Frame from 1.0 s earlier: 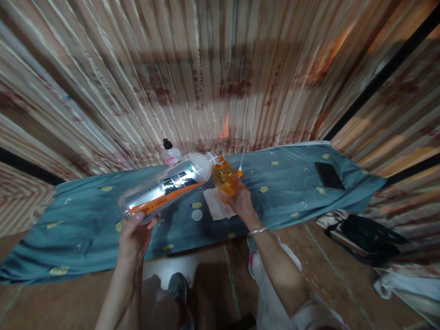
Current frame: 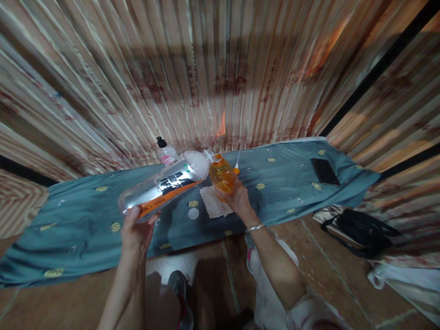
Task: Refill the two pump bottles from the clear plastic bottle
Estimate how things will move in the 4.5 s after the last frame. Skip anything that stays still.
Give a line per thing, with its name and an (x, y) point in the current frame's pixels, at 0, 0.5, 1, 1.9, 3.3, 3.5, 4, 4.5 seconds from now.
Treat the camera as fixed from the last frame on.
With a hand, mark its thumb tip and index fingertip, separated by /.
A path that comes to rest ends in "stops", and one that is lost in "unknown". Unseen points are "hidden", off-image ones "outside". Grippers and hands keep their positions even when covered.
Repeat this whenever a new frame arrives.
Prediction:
left hand: (142, 206)/(138, 191) (142, 207)/(128, 189) (137, 206)/(123, 183) (137, 208)/(123, 185) stops

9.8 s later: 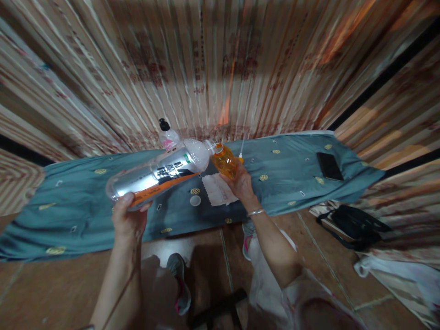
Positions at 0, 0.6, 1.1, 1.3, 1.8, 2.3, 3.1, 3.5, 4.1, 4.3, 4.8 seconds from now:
left hand: (138, 195)/(115, 171) (136, 195)/(117, 170) (135, 194)/(120, 179) (135, 194)/(120, 178) (135, 194)/(118, 170) stops

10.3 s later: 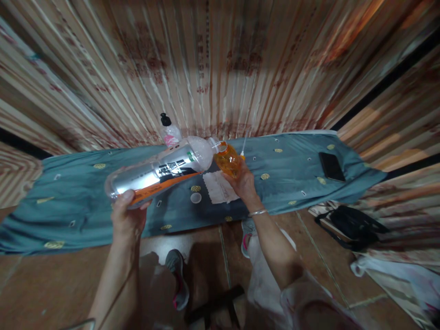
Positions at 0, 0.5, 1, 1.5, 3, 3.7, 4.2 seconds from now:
left hand: (138, 190)/(121, 167) (138, 191)/(119, 167) (138, 191)/(117, 168) (137, 191)/(119, 168) (139, 192)/(130, 181) (139, 191)/(131, 178) (140, 192)/(129, 176)

